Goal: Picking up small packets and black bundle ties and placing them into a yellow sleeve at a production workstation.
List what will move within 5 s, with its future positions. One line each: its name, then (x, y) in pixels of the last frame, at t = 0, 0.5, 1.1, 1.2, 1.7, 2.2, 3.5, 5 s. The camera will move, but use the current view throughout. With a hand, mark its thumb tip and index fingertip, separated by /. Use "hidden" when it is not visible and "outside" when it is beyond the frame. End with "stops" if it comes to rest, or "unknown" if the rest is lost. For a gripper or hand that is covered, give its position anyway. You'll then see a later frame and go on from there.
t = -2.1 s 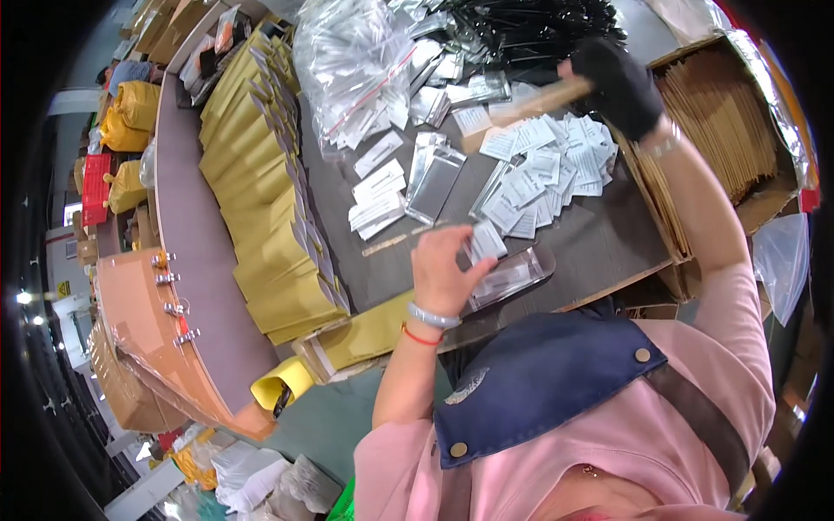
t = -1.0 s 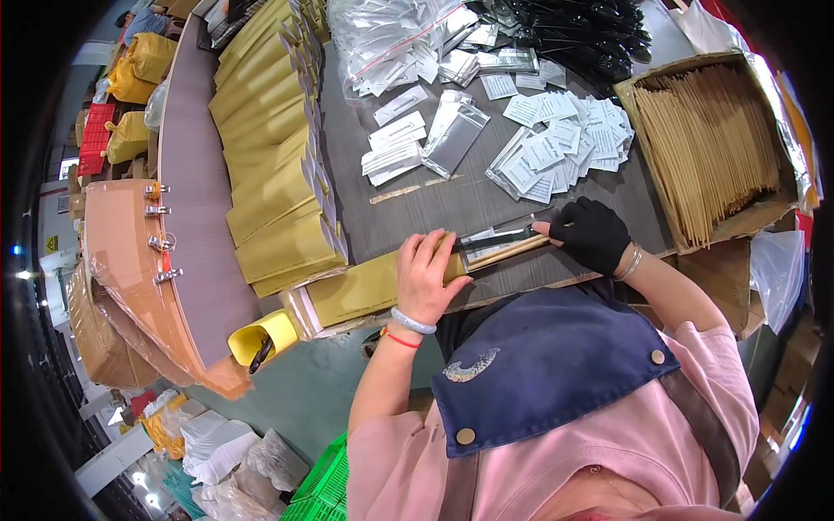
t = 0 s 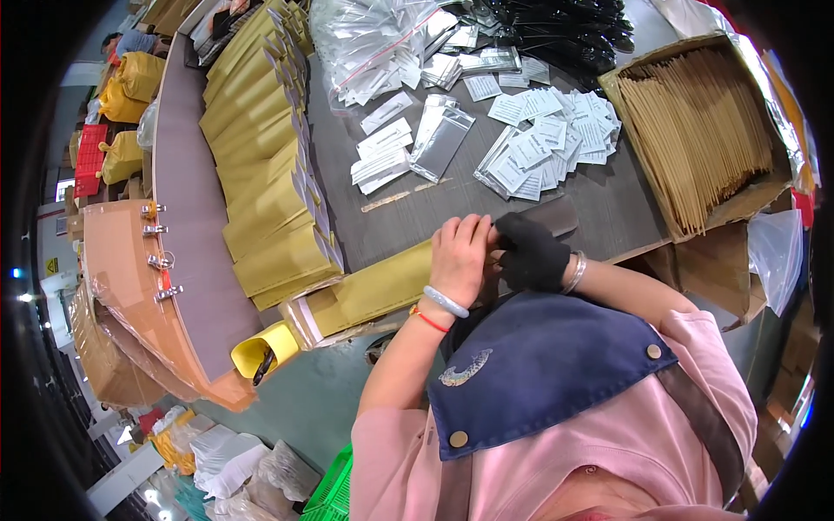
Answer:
metal loading scoop: (545, 221) (521, 199) (485, 247) (475, 252) (497, 243) (497, 243) (497, 243) (524, 209)
yellow sleeve: (388, 284) (278, 254) (281, 264) (281, 264) (281, 264) (281, 264) (281, 264) hidden
yellow sleeve: hidden (385, 288) (369, 293) (367, 287) (370, 283) (370, 283) (370, 283) (271, 255)
silver foil packet: (443, 143) (443, 143) (443, 143) (443, 143) (443, 143) (448, 137) (505, 239) hidden
left hand: (493, 251)/(493, 221) (360, 241)/(361, 214) (456, 260)/(403, 228) (440, 240)/(401, 209) (375, 152)/(373, 150) (440, 160)/(426, 150) (478, 283)/(482, 244) (342, 238)/(337, 213)
right hand: (499, 261)/(494, 241) (557, 225)/(561, 179) (497, 272)/(485, 228) (488, 272)/(473, 230) (703, 150)/(712, 143) (710, 145)/(717, 141) (568, 169)/(564, 162) (557, 231)/(559, 184)

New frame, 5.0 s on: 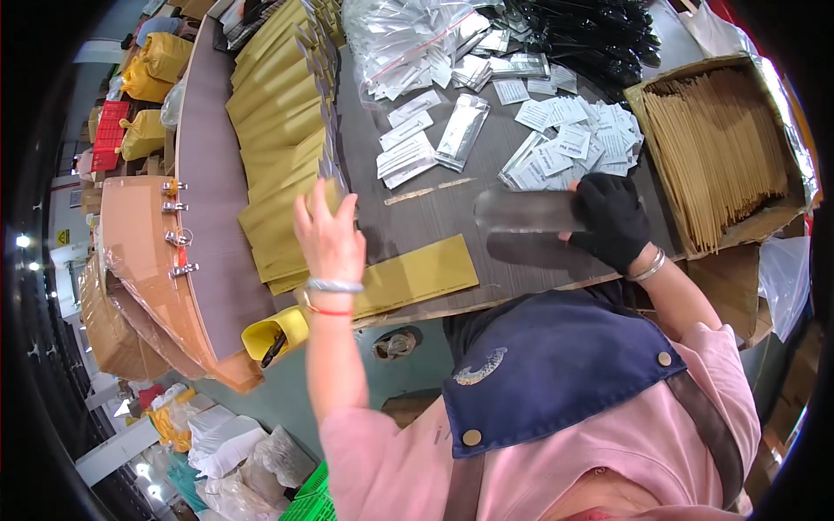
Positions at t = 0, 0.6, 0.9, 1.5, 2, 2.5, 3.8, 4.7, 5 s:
metal loading scoop: (541, 212) (504, 250) (515, 247) (515, 247) (515, 247) (515, 247) (515, 247) (536, 210) (540, 226)
yellow sleeve: (289, 240) (301, 259) (301, 259) (301, 259) (301, 259) (301, 259) (301, 259) hidden hidden
yellow sleeve: (399, 280) (384, 288) (373, 288) (373, 288) (373, 288) (373, 288) (382, 287) (330, 253) (290, 220)
yellow sleeve: hidden hidden hidden hidden hidden hidden hidden (422, 274) (380, 287)
paper-wrapped sticks: hidden hidden hidden hidden (772, 139) (555, 33) (521, 243) hidden hidden
silver foil packet: (463, 132) (463, 132) (463, 132) (461, 123) (502, 209) (512, 252) (512, 252) hidden hidden
left hand: (361, 228)/(358, 204) (471, 260)/(416, 226) (409, 168)/(393, 150) (459, 140)/(442, 135) (501, 217)/(491, 201) (529, 197)/(514, 162) (468, 287)/(456, 242) (407, 243)/(417, 233) (463, 260)/(420, 225)
right hand: (573, 237)/(577, 190) (516, 274)/(508, 231) (553, 217)/(555, 181) (718, 177)/(725, 172) (748, 175)/(754, 169) (597, 53)/(597, 44) (575, 239)/(556, 218) (560, 240)/(561, 193) (564, 246)/(565, 202)

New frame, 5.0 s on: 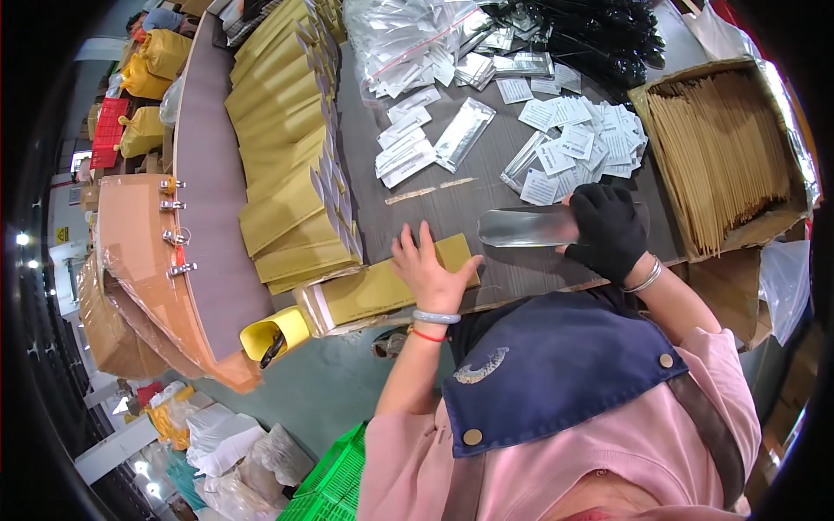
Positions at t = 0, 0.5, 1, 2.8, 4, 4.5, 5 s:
metal loading scoop: (545, 228) (494, 255) (523, 247) (523, 247) (523, 247) (549, 218) (511, 248)
yellow sleeve: (383, 287) (383, 280) (400, 273) (400, 273) (398, 275) (287, 239) (299, 254)
yellow sleeve: hidden hidden hidden hidden hidden (407, 274) (384, 286)
left hand: (467, 261)/(425, 225) (471, 251)/(424, 214) (394, 138)/(392, 143) (497, 245)/(497, 232) (505, 263)/(518, 214) (371, 228)/(354, 200) (473, 258)/(416, 225)
right hand: (569, 249)/(571, 205) (503, 273)/(497, 229) (725, 182)/(733, 176) (635, 159)/(629, 156) (519, 262)/(517, 237) (572, 241)/(574, 196) (531, 268)/(526, 225)

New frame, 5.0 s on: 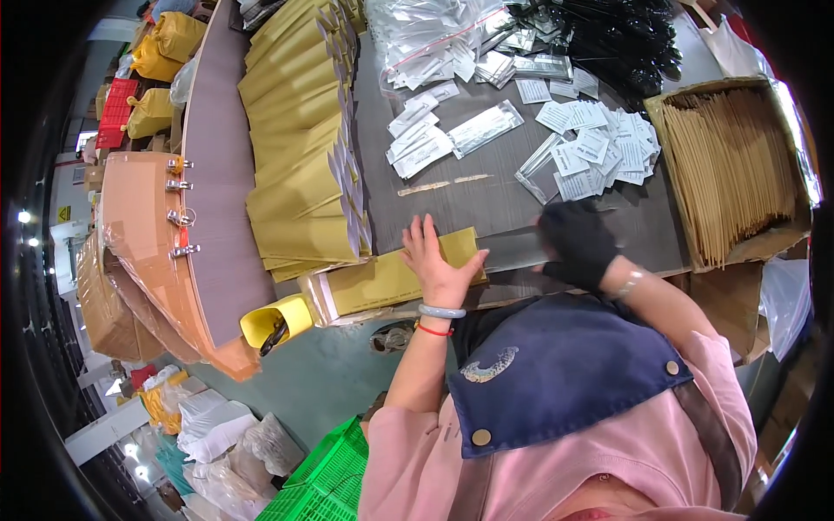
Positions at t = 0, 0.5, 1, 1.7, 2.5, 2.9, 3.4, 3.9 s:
yellow sleeve: (394, 277) (441, 262) (441, 262) (441, 262) (441, 262) (393, 275) (412, 273) (399, 274)
paper-wrapped sticks: hidden hidden hidden (692, 75) (524, 238) (533, 246) (535, 248) hidden
silver foil packet: (485, 129) (485, 129) (493, 122) (560, 125) (543, 247) (543, 247) hidden hidden
left hand: (484, 255)/(428, 219) (424, 166)/(416, 158) (481, 144)/(464, 125) (541, 137)/(550, 112) (517, 278)/(527, 249) (490, 283)/(485, 246) (503, 275)/(506, 228) (483, 276)/(502, 254)
right hand: (541, 269)/(539, 225) (673, 184)/(685, 164) (729, 198)/(735, 187) (712, 129)/(712, 114) (572, 197)/(568, 191) (576, 246)/(563, 219) (568, 244)/(568, 238) (551, 271)/(549, 228)

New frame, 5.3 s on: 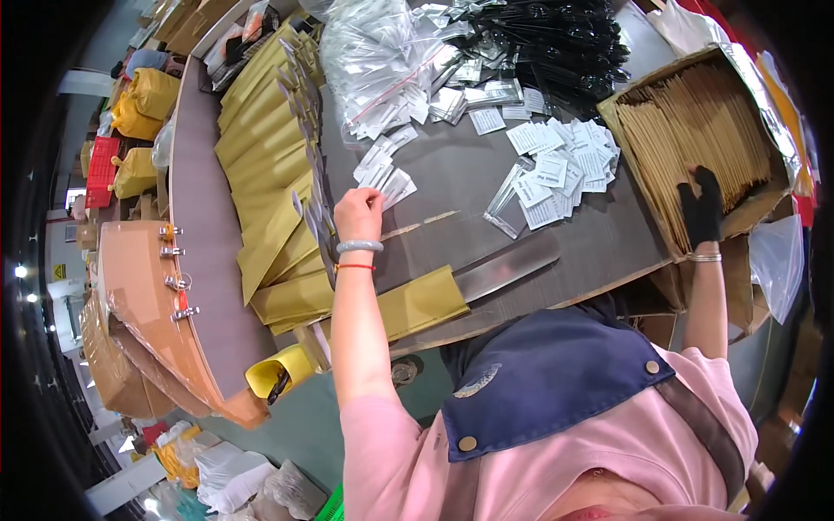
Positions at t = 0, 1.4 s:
silver foil packet: (507, 202) (516, 262)
left hand: (380, 196)/(376, 195) (497, 274)/(499, 247)
right hand: (681, 178)/(689, 165) (635, 105)/(637, 98)

